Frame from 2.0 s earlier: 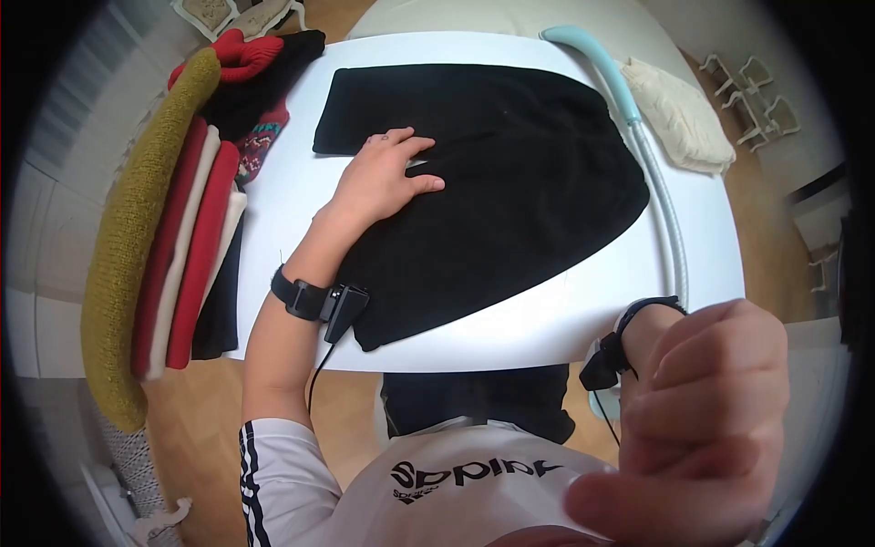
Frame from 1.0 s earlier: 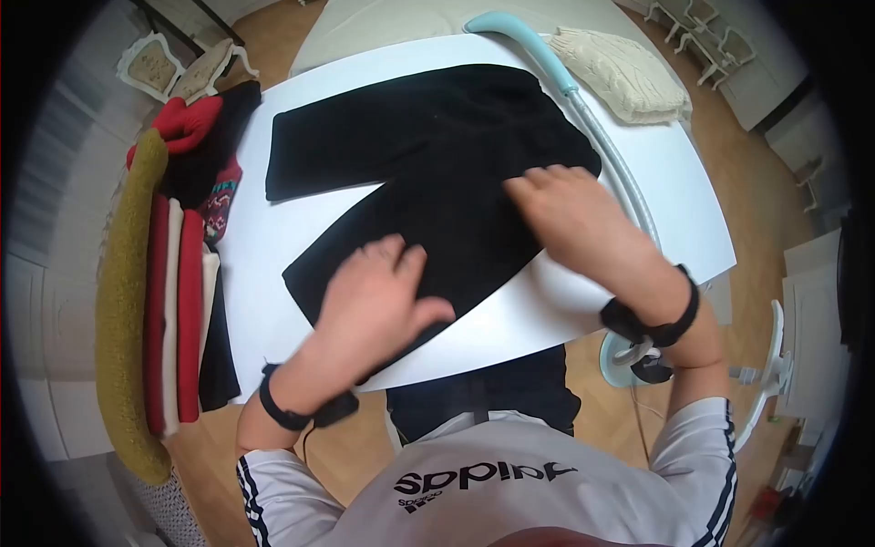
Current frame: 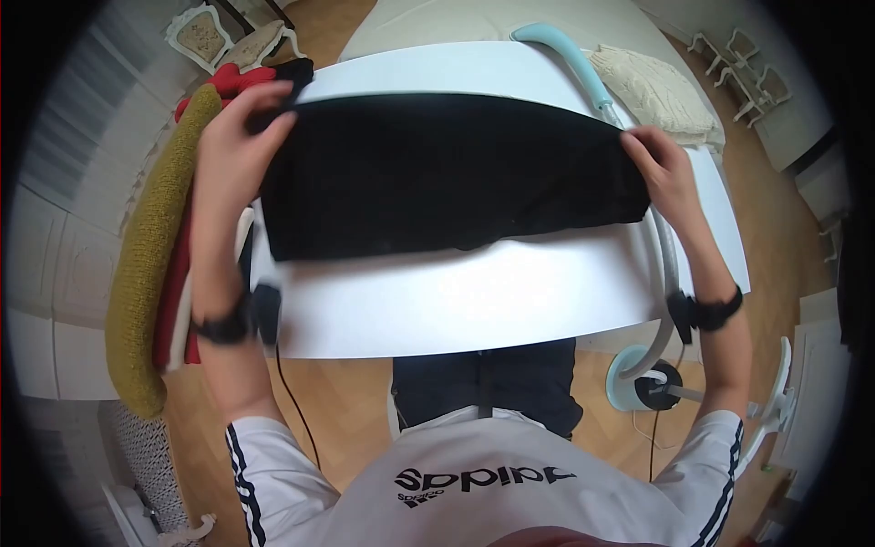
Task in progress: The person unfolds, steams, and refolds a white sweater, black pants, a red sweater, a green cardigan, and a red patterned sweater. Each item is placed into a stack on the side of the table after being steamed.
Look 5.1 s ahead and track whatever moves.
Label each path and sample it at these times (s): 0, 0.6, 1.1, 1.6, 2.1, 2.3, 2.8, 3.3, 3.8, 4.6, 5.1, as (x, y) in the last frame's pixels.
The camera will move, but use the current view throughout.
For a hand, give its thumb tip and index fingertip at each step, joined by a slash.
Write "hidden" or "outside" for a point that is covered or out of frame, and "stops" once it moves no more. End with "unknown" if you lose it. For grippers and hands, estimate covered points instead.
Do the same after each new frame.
black pants: (451, 171) (474, 171) (474, 162) (470, 181) (401, 228) (437, 198) (473, 165) (416, 164) (416, 193) (441, 204) (738, 176)
left hand: (289, 122)/(283, 93) (349, 163)/(316, 148) (337, 134)/(317, 133) (342, 159)/(330, 176) (350, 162)/(368, 174) (340, 157)/(341, 159) (365, 153)/(381, 189) (319, 143)/(366, 139) (338, 178)/(353, 143) (372, 183)/(386, 192) (726, 113)/(712, 123)
right hand: (626, 139)/(625, 134) (594, 175)/(625, 151) (598, 174)/(611, 162) (607, 161)/(612, 162) (373, 138)/(335, 108) (459, 200)/(445, 136) (481, 110)/(487, 94) (463, 229)/(450, 152) (495, 236)/(492, 167) (511, 201)/(488, 204) (763, 216)/(744, 199)

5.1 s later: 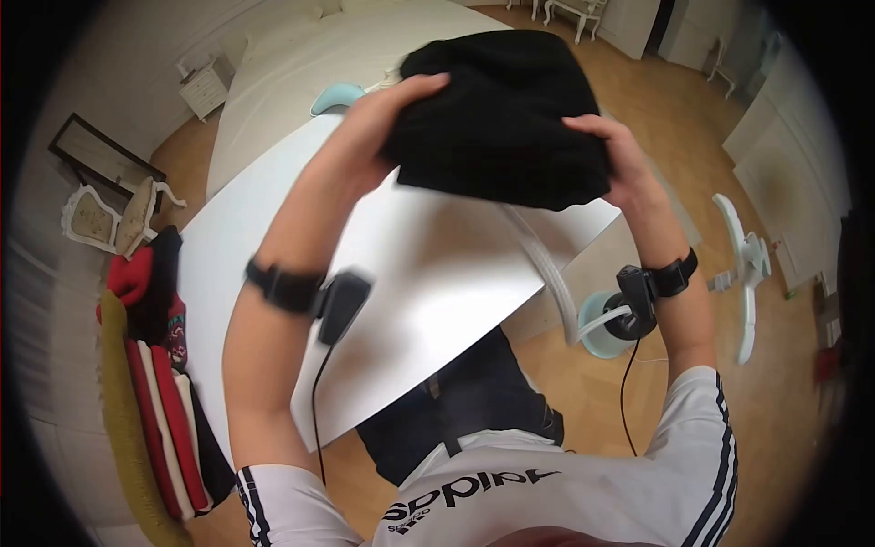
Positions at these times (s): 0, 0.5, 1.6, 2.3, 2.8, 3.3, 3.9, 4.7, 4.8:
black pants: (499, 120) (544, 165) (510, 161) stops
cream cable-knit sweater: (383, 83) (383, 83) (438, 53) (292, 307) (290, 322) (291, 315) (304, 305) (340, 319) (333, 314)
left hand: (440, 77)/(452, 92) (438, 183)/(428, 164) (258, 382)/(252, 367) (221, 348)/(251, 319) (265, 377)/(244, 340) (216, 384)/(190, 360) (233, 363)/(226, 333) (298, 341)/(261, 306) (287, 329)/(256, 294)
right hand: (567, 129)/(542, 128) (581, 192)/(584, 222) (461, 26)/(462, 29) (344, 354)/(299, 330) (322, 341)/(327, 320) (431, 241)/(422, 215) (389, 237)/(378, 218) (373, 283)/(366, 229) (363, 278)/(361, 223)

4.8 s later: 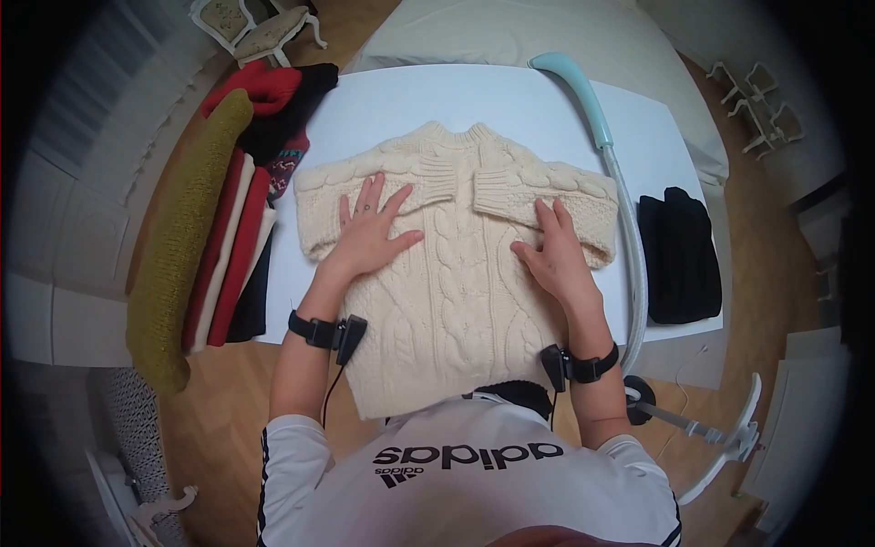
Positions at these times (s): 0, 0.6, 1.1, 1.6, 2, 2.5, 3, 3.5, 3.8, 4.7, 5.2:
light blue steamer wand with hose: (582, 89) (572, 76) (585, 68) (571, 162) (652, 225) (461, 191) (393, 163) (482, 143) (446, 182) (481, 170) (487, 241)
left hand: (420, 238)/(406, 187) (414, 196)/(402, 164) (411, 196)/(400, 165) (409, 195)/(400, 164) (410, 195)/(400, 164) (327, 165)/(331, 158) (300, 169)/(304, 170) (363, 186)/(353, 165) (353, 178)/(351, 164) (316, 165)/(320, 150) (368, 181)/(358, 139)
right hand: (519, 246)/(544, 201) (575, 124)/(584, 116) (602, 112)/(617, 106) (627, 236)/(630, 185) (673, 314)/(695, 272) (540, 259)/(533, 204) (471, 199)/(442, 155) (554, 218)/(545, 162) (530, 248)/(519, 192) (546, 238)/(534, 186) (568, 312)/(562, 263)

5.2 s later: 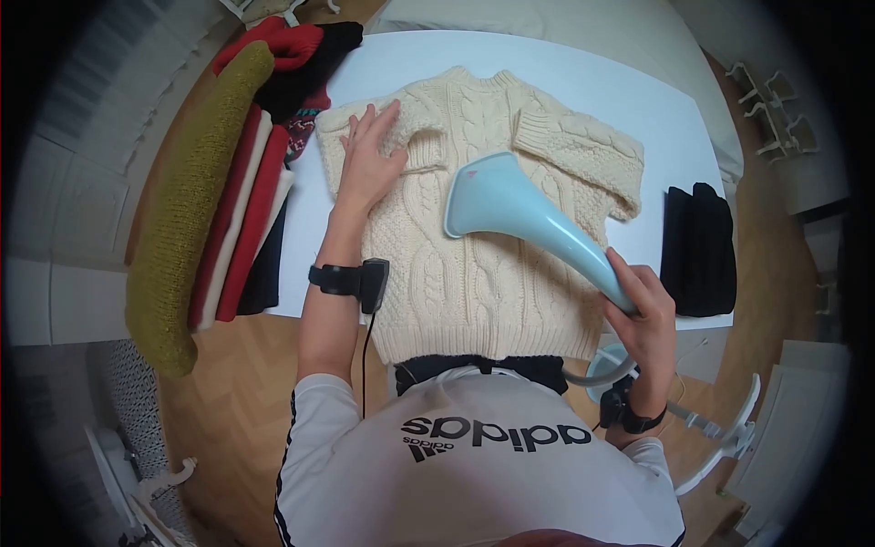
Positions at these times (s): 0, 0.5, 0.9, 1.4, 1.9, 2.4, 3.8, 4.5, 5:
cream cable-knit sweater: (485, 246) (489, 237) (481, 217) (496, 219) (496, 219) (496, 219) (496, 219) (493, 226) (509, 188)
light blue steamer wand with hose: (530, 219) (538, 209) (563, 260) (521, 324) (600, 294) (708, 81) (641, 82) stops
left hand: (401, 145)/(393, 100) (447, 96)/(428, 95) (451, 136)/(442, 135) (454, 161)/(452, 120) (450, 162)/(450, 124) (450, 162)/(448, 125) (447, 164)/(446, 144) (392, 340)/(432, 312) (374, 96)/(346, 65)
right hand: (607, 300)/(610, 250) (609, 306)/(622, 258) (631, 342)/(638, 298) (614, 379)/(606, 343) (657, 384)/(673, 339) (707, 213)/(733, 178) (622, 270)/(621, 248) (601, 342)/(599, 320) (651, 167)/(671, 155)

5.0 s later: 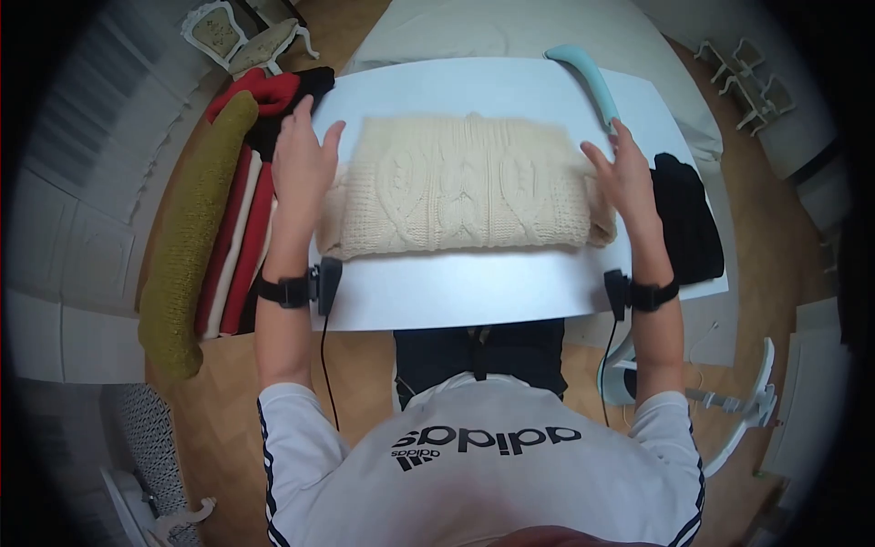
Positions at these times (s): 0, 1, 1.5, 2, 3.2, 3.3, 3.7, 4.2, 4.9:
cream cable-knit sweater: (465, 189) (427, 199) (409, 193) (488, 179) (708, 207) (702, 203) (693, 209) stops
olive green cardigan: (187, 232) (187, 232) (187, 232) (187, 232) (187, 232) (187, 232) (187, 232) (185, 255) (117, 162)
left hand: (337, 126)/(313, 104) (338, 195)/(369, 192) (361, 210)/(366, 194) (400, 185)/(414, 133) (707, 215)/(675, 173) (707, 219)/(677, 175) (572, 199)/(564, 153) (212, 209)/(184, 196) unknown
right hand: (594, 143)/(614, 128) (417, 135)/(412, 109) (446, 219)/(450, 174) (578, 187)/(528, 179) (735, 265)/(734, 263) (730, 240)/(740, 227) (727, 237)/(732, 225) (601, 248)/(591, 233) (549, 273)/(540, 266)

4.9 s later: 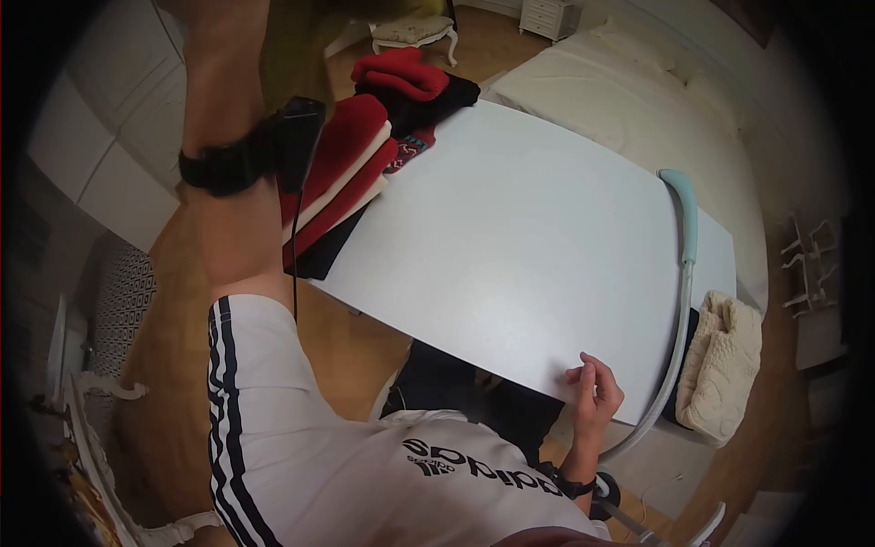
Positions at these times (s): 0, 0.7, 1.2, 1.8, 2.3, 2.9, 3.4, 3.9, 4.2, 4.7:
olive green cardigan: (294, 48) (588, 305) (578, 291) (574, 281) (548, 275) (531, 274) (541, 272) (532, 276) stops
left hand: outside (562, 230)/(559, 233) (564, 262)/(567, 238) (533, 267)/(537, 228) (458, 239)/(478, 213) (451, 258)/(486, 222) (437, 151)/(432, 142) (402, 125)/(409, 119) (466, 205)/(448, 178) (370, 124)/(351, 107)
right hand: (590, 365)/(585, 356) (629, 324)/(620, 299) (586, 294)/(602, 269) (621, 331)/(655, 316) (596, 321)/(611, 298) (554, 340)/(556, 331) (683, 297)/(677, 295) (734, 289)/(741, 284) (690, 251)/(695, 245) (686, 244)/(693, 244)

